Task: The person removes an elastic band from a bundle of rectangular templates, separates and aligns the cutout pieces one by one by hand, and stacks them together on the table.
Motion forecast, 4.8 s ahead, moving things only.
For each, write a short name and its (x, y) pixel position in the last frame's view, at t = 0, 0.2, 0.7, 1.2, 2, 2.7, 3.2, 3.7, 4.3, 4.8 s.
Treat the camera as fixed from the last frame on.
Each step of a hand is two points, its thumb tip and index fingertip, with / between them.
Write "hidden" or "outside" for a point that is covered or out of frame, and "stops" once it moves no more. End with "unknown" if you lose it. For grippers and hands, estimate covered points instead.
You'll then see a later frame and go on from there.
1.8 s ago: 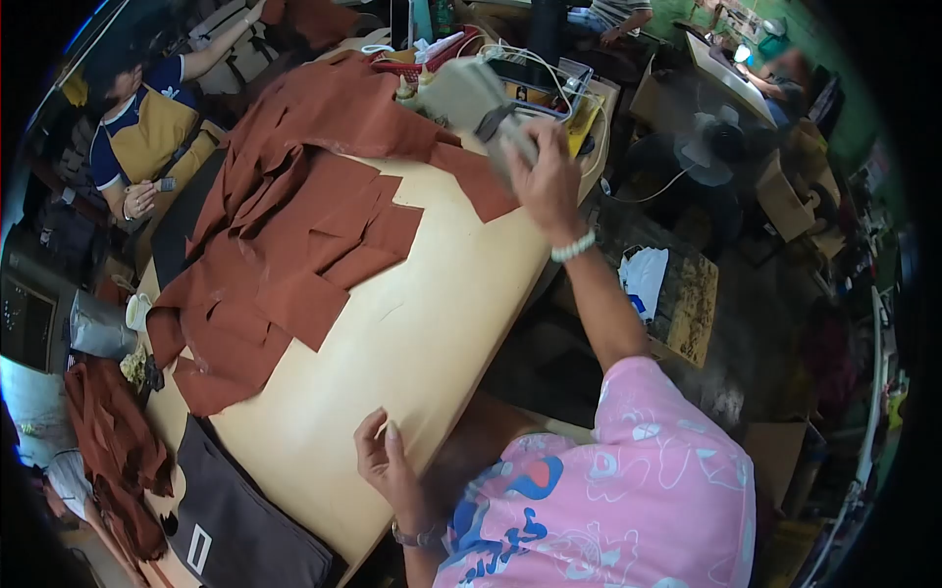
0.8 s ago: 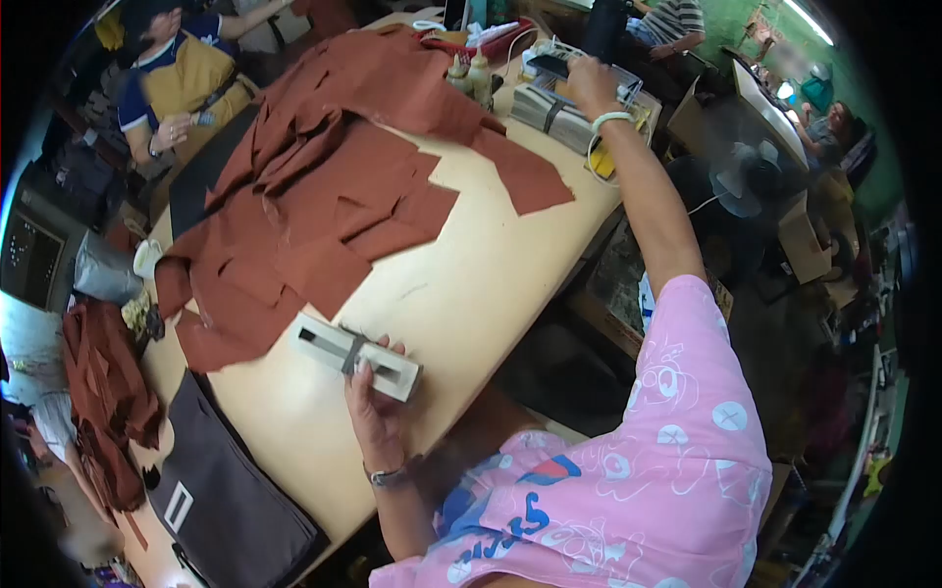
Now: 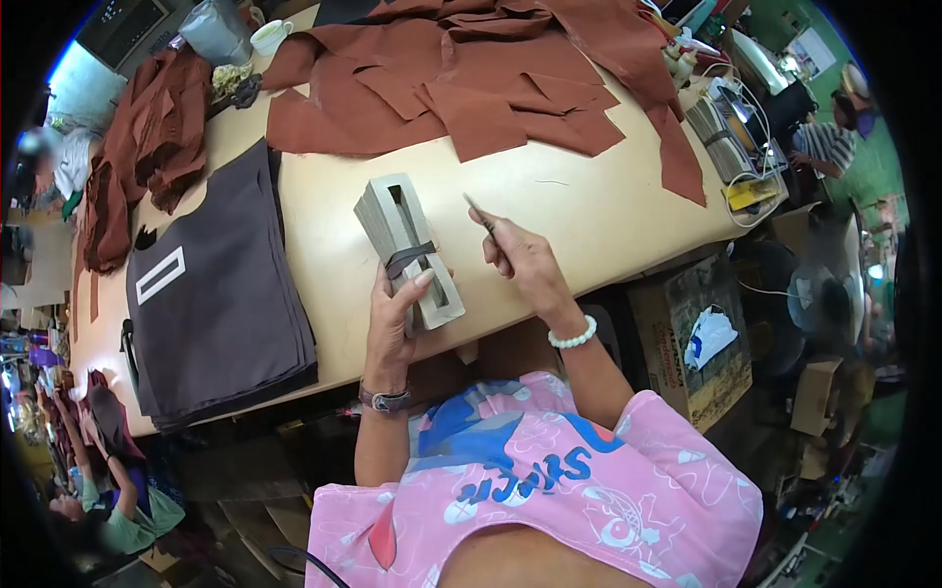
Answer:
thick stack of beige slotted templates: (409, 253) (410, 253) (411, 250) (409, 244) (408, 257) (426, 259) (445, 281) (452, 234) (458, 245) (386, 243)
dark elastic band: (409, 256) (408, 255) (419, 258) (381, 256) (374, 261) (379, 273) (388, 290) (363, 301) hidden hidden
small thread snips: (484, 223) (465, 252) (455, 261) (446, 255) hidden hidden hidden hidden hidden hidden
left hand: (423, 273)/(419, 248) (428, 272)/(409, 249) (445, 269)/(421, 250) (441, 262)/(417, 244) (413, 269)/(421, 256) (445, 286)/(435, 264) (417, 296)/(444, 283) (350, 303)/(358, 288) (329, 362)/(324, 361) (357, 309)/(299, 264)
right hand: (496, 238)/(477, 221) (473, 270)/(471, 237) (461, 273)/(459, 244) (461, 270)/(458, 248) (763, 145)/(763, 146) (583, 161)/(589, 132) (453, 228)/(411, 215) (472, 173)/(426, 175) (471, 185)/(433, 190) (373, 190)/(365, 199)

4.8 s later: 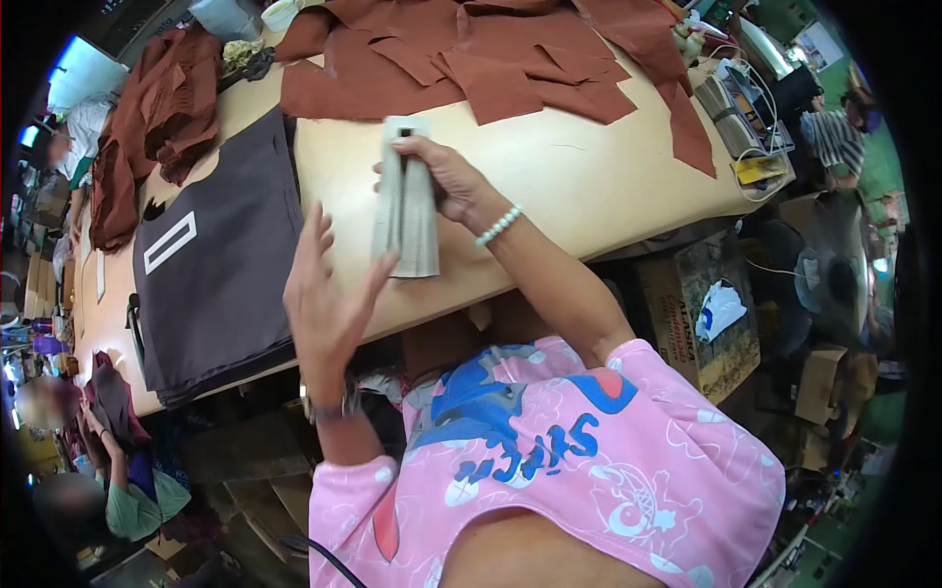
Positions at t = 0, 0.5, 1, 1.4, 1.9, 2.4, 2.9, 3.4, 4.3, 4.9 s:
thick stack of beige slotted templates: (406, 198) (254, 226) (244, 255) (240, 254) (236, 261) (234, 263) (245, 265) stops
thin stack of beige slotted templates: hidden hidden hidden hidden hidden (213, 250) (203, 239) (446, 265) (416, 269) (432, 266)
left hand: (381, 252)/(322, 209) (259, 245)/(260, 228) (244, 257)/(211, 245) (252, 256)/(208, 240) (242, 253)/(195, 244) (229, 260)/(197, 249) (219, 255)/(193, 235) (400, 231)/(438, 225) (387, 230)/(440, 243) (413, 225)/(455, 236)
right hand: (396, 142)/(387, 154) (353, 139)/(361, 141) (407, 183)/(406, 174) (407, 182)/(411, 172) (407, 184)/(408, 171) (408, 184)/(409, 170) (410, 182)/(406, 171) (460, 198)/(440, 184) (482, 163)/(486, 145) (451, 213)/(456, 191)

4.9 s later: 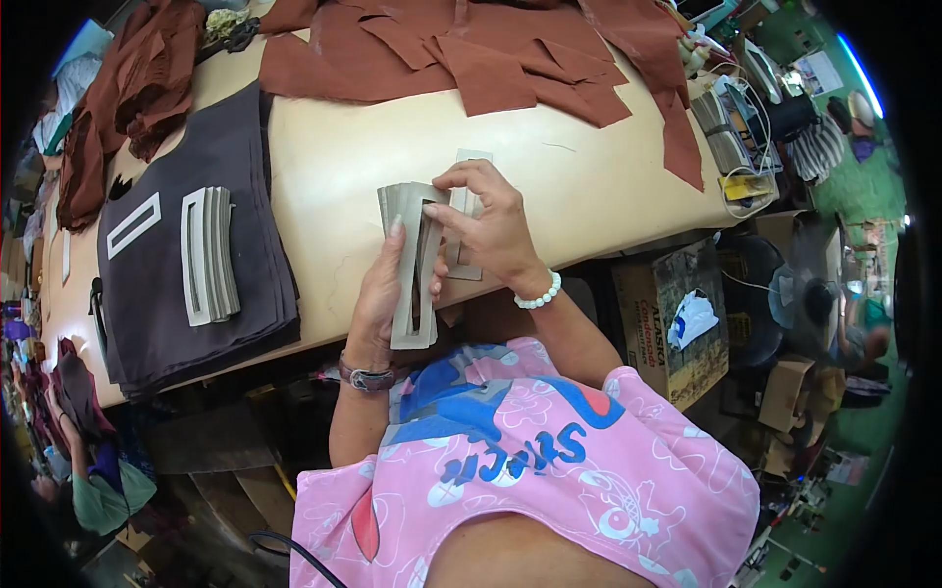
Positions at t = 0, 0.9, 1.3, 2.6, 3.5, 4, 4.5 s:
thin stack of beige slotted templates: (411, 266) (364, 292) (415, 264) (408, 267) (400, 287) (396, 280) (415, 277)
beige slotted template: hidden hidden hidden hidden (420, 240) (463, 220) (463, 220)
left hand: (393, 221)/(436, 234) (335, 253)/(393, 261) (388, 222)/(443, 237) (375, 220)/(435, 236) (378, 237)/(435, 261) (366, 237)/(425, 255) (393, 231)/(447, 252)
right hand: (435, 210)/(442, 187) (480, 153)/(478, 148) (442, 197)/(442, 175) (424, 210)/(424, 188) (462, 162)/(452, 169) (478, 154)/(483, 143) (440, 217)/(438, 206)

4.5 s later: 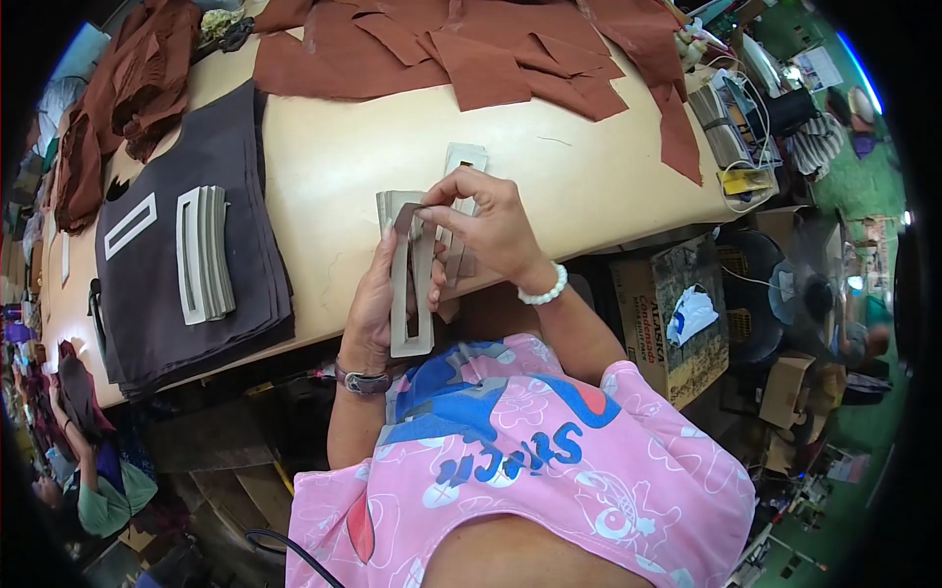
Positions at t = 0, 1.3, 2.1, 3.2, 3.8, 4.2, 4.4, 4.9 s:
thin stack of beige slotted templates: (408, 273) (395, 280) (405, 276) (402, 271) (361, 299) (405, 290) (427, 291) (405, 306)
left hand: (384, 227)/(439, 248) (362, 234)/(419, 246) (378, 232)/(433, 250) (376, 225)/(431, 244) (330, 265)/(387, 272) (367, 247)/(435, 263) (396, 244)/(453, 266) (372, 260)/(435, 282)
right hand: (431, 212)/(429, 202) (460, 163)/(457, 160) (423, 214)/(423, 197) (416, 219)/(416, 190) (468, 141)/(466, 143) (417, 207)/(420, 182) (431, 230)/(429, 205) (471, 151)/(469, 158)

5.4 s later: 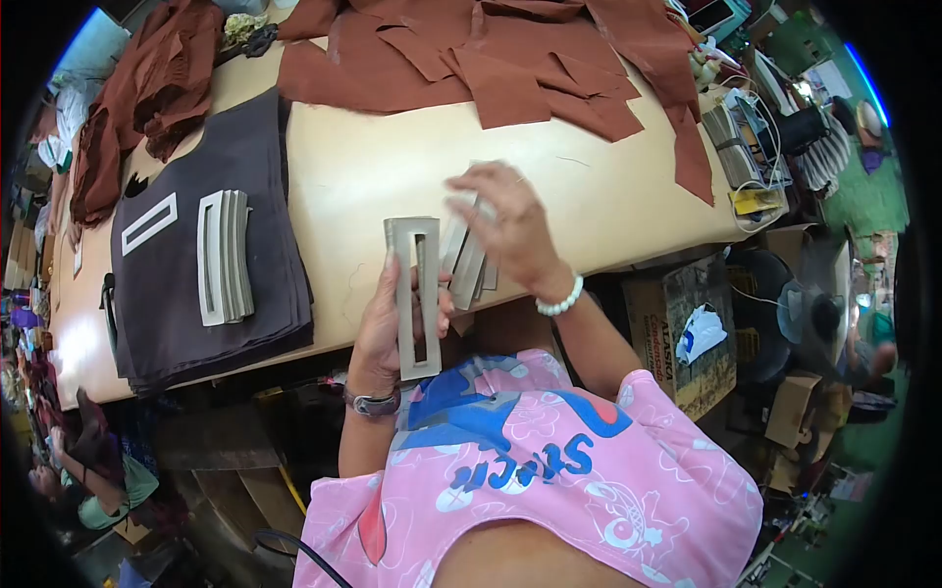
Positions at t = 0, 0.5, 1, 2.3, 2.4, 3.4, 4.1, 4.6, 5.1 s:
thin stack of beige slotted templates: (417, 297) (388, 301) (417, 295) (364, 320) (368, 316) (425, 306) (426, 291) (430, 305) (403, 295)
beige slotted template: hidden hidden hidden hidden hidden hidden hidden (432, 270) (462, 238)
left hand: (382, 256)/(443, 275) (356, 262)/(417, 274) (386, 252)/(447, 271) (332, 283)/(393, 295) (333, 281)/(395, 291) (396, 255)/(458, 278) (390, 247)/(459, 271) (394, 255)/(461, 279) (362, 256)/(432, 272)
right hand: (455, 208)/(457, 192) (488, 170)/(481, 171) (434, 232)/(435, 211) (485, 179)/(487, 176) (483, 187)/(490, 178) (482, 189)/(482, 187) (469, 216)/(472, 194) (486, 204)/(480, 197) (480, 190)/(485, 171)

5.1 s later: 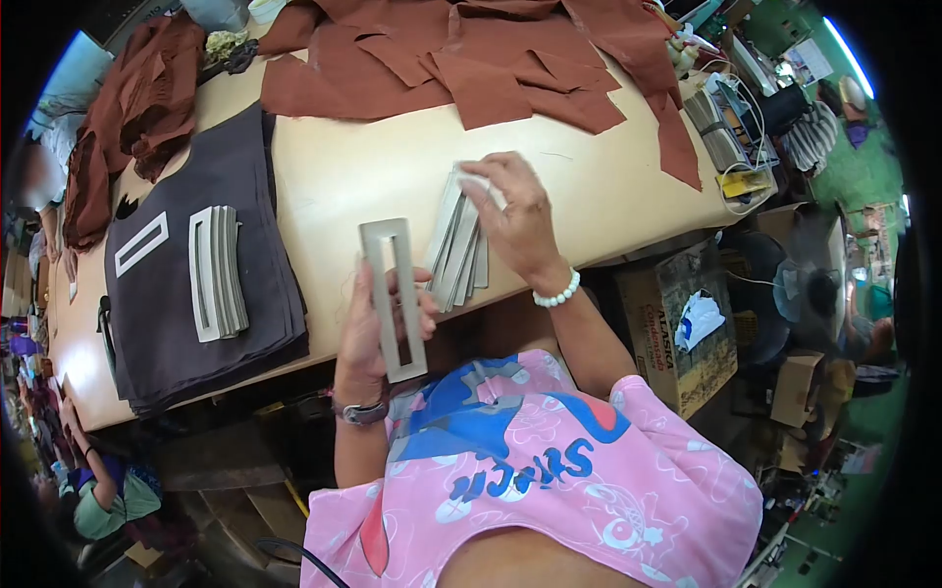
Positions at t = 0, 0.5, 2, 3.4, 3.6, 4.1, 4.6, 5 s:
thin stack of beige slotted templates: (395, 298) (427, 302) (411, 320) (389, 301) (407, 300) (355, 317) (415, 303) (427, 316)
left hand: (352, 262)/(422, 274) (386, 256)/(454, 274) (373, 276)/(439, 299) (343, 264)/(416, 267) (362, 257)/(434, 265) (307, 285)/(368, 281) (374, 259)/(440, 272) (390, 268)/(457, 294)
right hand: (465, 189)/(468, 169) (465, 206)/(462, 202) (508, 131)/(496, 146) (437, 209)/(441, 187) (412, 238)/(408, 216) (478, 164)/(475, 168) (420, 251)/(416, 221) (434, 243)/(439, 247)

